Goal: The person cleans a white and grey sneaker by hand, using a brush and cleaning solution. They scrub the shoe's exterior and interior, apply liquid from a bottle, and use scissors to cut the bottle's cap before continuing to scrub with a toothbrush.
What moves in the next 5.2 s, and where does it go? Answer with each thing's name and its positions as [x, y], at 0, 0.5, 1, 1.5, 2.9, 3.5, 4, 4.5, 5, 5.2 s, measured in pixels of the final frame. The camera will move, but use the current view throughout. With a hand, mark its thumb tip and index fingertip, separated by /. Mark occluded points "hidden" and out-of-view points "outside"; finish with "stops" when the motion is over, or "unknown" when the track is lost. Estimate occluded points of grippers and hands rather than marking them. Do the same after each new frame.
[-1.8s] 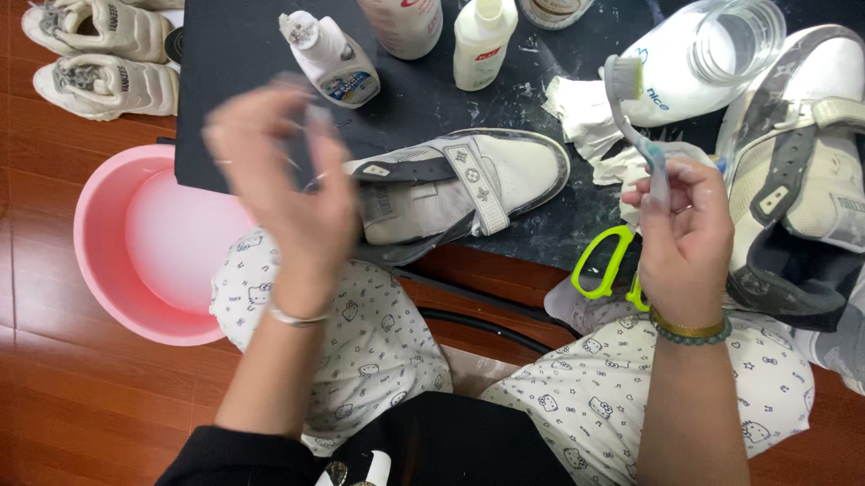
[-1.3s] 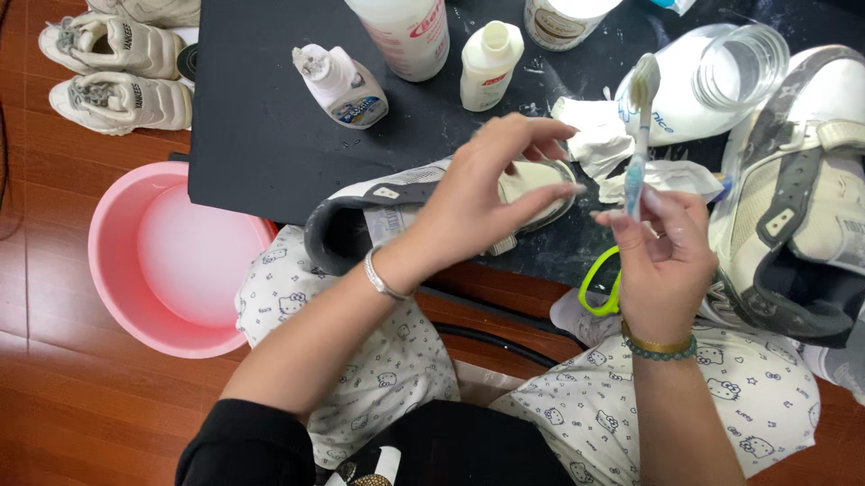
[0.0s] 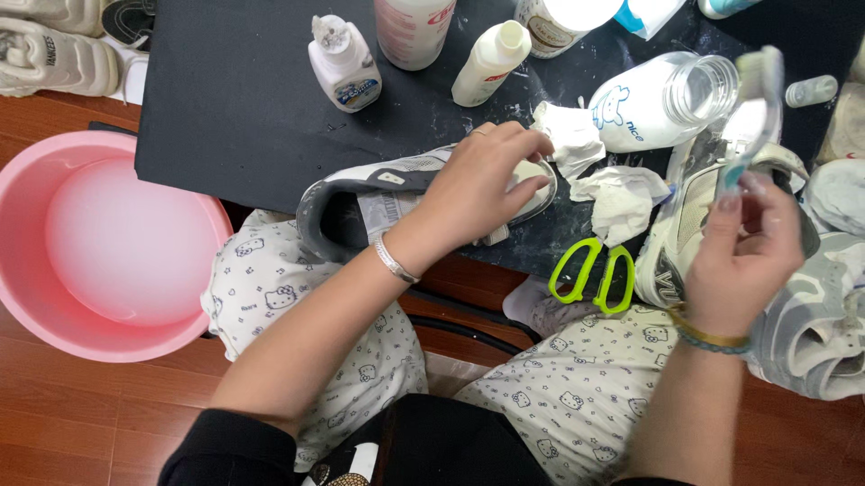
white and teal toothbrush: [746, 151] [741, 184] [604, 208] [542, 261] [550, 239] [702, 207] [674, 196] [702, 195] [729, 192] [696, 200]
crumpled white tissue: [622, 200] [642, 195] [528, 149] [529, 180] [508, 212] [590, 177] [583, 213] stops
slim white cleaner bottle: [489, 63] [489, 63] [489, 63] [489, 63] [489, 63] [489, 63] [489, 63] [519, 77] [561, 104] [553, 106]
left hand: [548, 187]/[548, 159] [614, 203]/[619, 194] [518, 145]/[524, 128] [534, 172]/[534, 154] [522, 185]/[525, 171] [591, 283]/[592, 226] [495, 122]/[463, 46] [527, 101]/[512, 52] [541, 142]/[567, 87] [537, 119]/[565, 73]
right hand: [726, 196]/[730, 182] [721, 221]/[704, 202] [597, 241]/[591, 218] [545, 248]/[544, 232] [557, 265]/[551, 245] [700, 241]/[668, 221] [682, 245]/[649, 212] [649, 253]/[702, 212] [673, 255]/[740, 231] [672, 256]/[728, 251]

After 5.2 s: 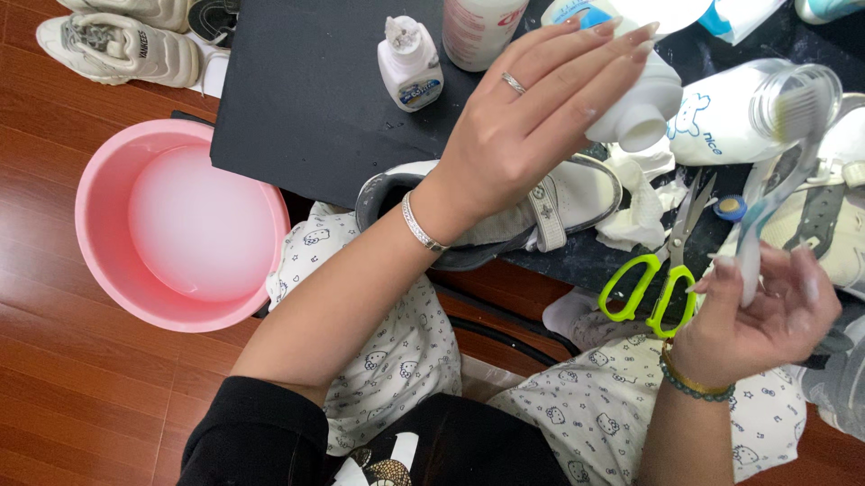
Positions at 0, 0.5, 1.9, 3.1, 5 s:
white and teal toothbrush: [764, 203] [699, 205] [693, 199] [703, 194] [767, 174]
slim white cleaner bottle: [624, 84] [608, 64] [621, 106] [609, 96] [613, 100]
left hand: [601, 102]/[639, 51] [591, 91]/[637, 46] [613, 149]/[675, 122] [576, 108]/[634, 68] [588, 123]/[624, 76]
right hand: [731, 262]/[796, 260] [702, 269]/[724, 266] [670, 204]/[703, 202] [765, 254]/[770, 255] [820, 265]/[786, 259]

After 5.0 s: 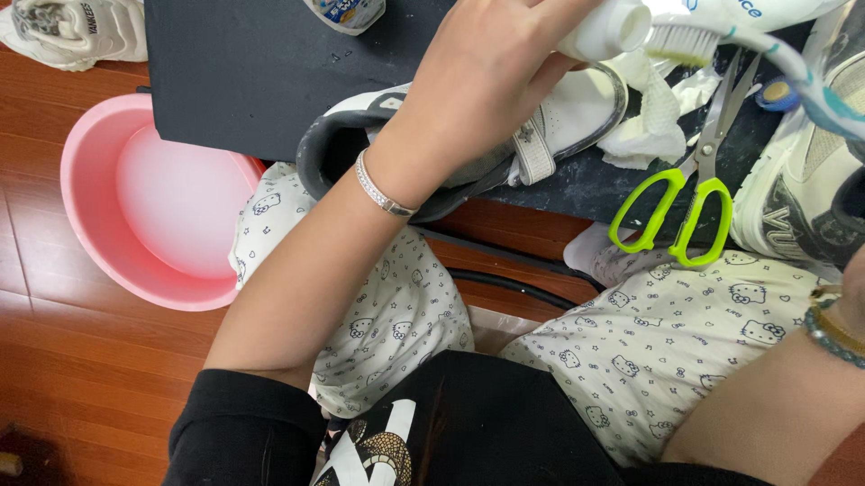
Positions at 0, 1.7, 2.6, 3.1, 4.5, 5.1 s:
white and grey sneaker: [493, 142] [493, 142] [499, 151] [575, 182] [543, 198] [551, 207]
white and teal toothbrush: [804, 88] [778, 97] [671, 115] [661, 130] [615, 179] [703, 228]
slim white cleaner bottle: [588, 24] [542, 59] stops
right hand: outside/[828, 190] [859, 154]/[807, 159] [713, 184]/[678, 166] [698, 199]/[677, 187] [639, 251]/[637, 242] [669, 327]/[682, 270]

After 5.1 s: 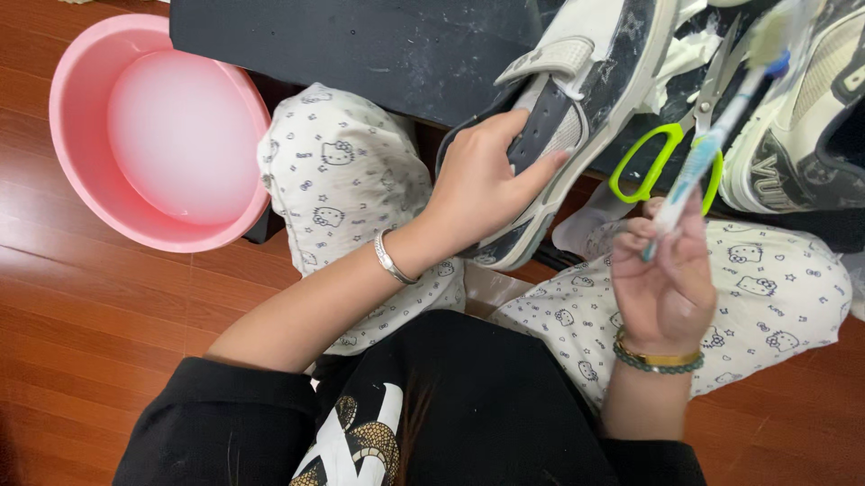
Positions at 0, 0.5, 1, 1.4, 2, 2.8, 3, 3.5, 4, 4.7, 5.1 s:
white and grey sneaker: [568, 121] [563, 173] [625, 203] [637, 171] [596, 171] [557, 169] [573, 172] [568, 158] [520, 47] [514, 61] [569, 94]
white and teal toothbrush: [710, 142] [794, 230] [846, 308] [859, 274] [835, 244] [731, 195] [716, 278] [672, 270] [692, 155] [682, 106] [614, 98]
left hand: [565, 156]/[541, 140] [580, 136]/[581, 133] [544, 115]/[558, 140] [504, 115]/[524, 133] [485, 137]/[528, 126] [475, 219]/[535, 199] [497, 232]/[533, 204] [466, 205]/[511, 175] [382, 74]/[433, 49] [382, 77]/[446, 61] [440, 95]/[495, 80]
right hand: [670, 238]/[684, 189] [735, 296]/[752, 264] [809, 337]/[837, 312] [789, 324]/[822, 293] [723, 321]/[770, 285] [639, 299]/[676, 259] [686, 323]/[717, 288] [717, 313]/[722, 292] [725, 191]/[733, 167] [752, 138]/[729, 113] [718, 148]/[683, 111]

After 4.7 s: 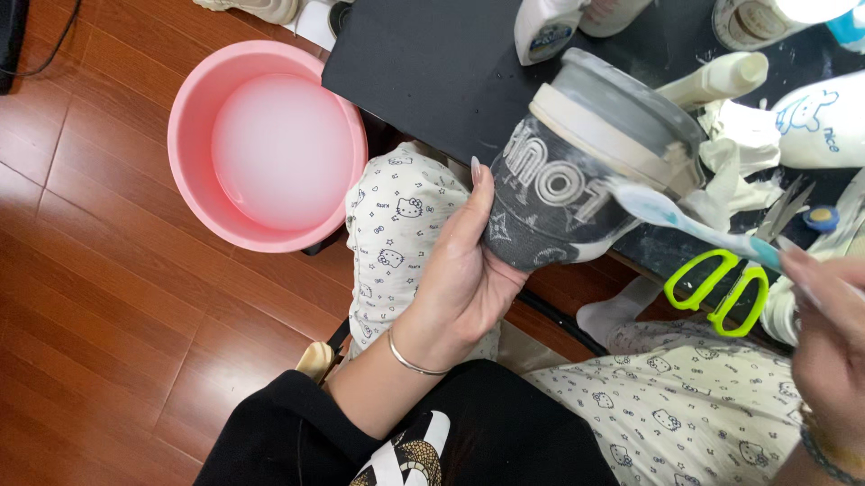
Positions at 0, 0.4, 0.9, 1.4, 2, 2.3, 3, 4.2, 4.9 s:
white and grey sneaker: [588, 165] [628, 195] [604, 168] [602, 155] [645, 170] [658, 176] [641, 185] [654, 201] [649, 193]
white and teal toothbrush: [737, 243] [675, 223] [640, 207] [627, 212] [591, 230] [622, 246] [727, 243] [753, 265] [748, 253]
left hand: [478, 169]/[536, 168] [519, 186]/[573, 187] [495, 166]/[533, 166] [480, 161]/[501, 155] [516, 184]/[544, 176] [529, 189]/[560, 179] [522, 194]/[540, 187] [522, 176]/[548, 171] [520, 173]/[550, 169]
right hand: [800, 290]/[782, 263] [767, 295]/[740, 255] [714, 271]/[679, 230] [635, 260]/[631, 225] [598, 290]/[605, 247] [634, 297]/[633, 256] [695, 297]/[720, 259] [764, 305]/[765, 275] [751, 291]/[756, 278]

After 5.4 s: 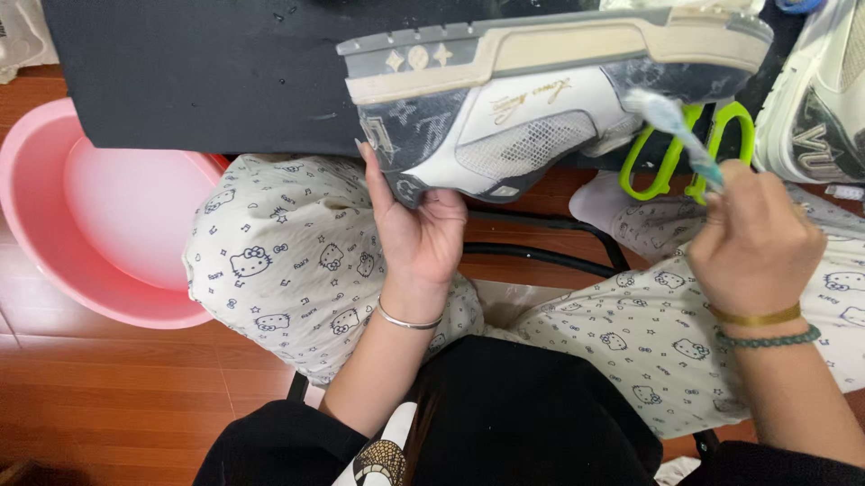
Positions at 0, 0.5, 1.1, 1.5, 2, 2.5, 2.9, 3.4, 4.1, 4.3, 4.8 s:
white and grey sneaker: [541, 101] [561, 112] [591, 186] [620, 216] [616, 203] [627, 203] [633, 212] [635, 337] [567, 232] [558, 221] [529, 223]
white and teal toothbrush: [696, 151] [563, 186] [675, 285] [777, 320] [827, 310] [747, 292] [770, 344] outside [670, 368] [667, 353] [647, 374]
left hand: [367, 146]/[397, 124] [394, 163]/[433, 139] [480, 254]/[519, 199] [508, 267]/[537, 226] [510, 259]/[542, 218] [519, 266]/[544, 223] [504, 256]/[544, 227] [538, 441]/[552, 367] [564, 379]/[553, 334] [600, 388]/[583, 346] [568, 400]/[544, 365]
right hand: [715, 186]/[716, 174] [592, 229]/[595, 209] [715, 321]/[732, 317] [798, 376]/[813, 359] [855, 372]/[862, 356] [805, 362]/[813, 317] [780, 377]/[795, 348] [856, 458]/[858, 417] [641, 391]/[647, 375] [645, 376]/[650, 356] [646, 402]/[652, 381]

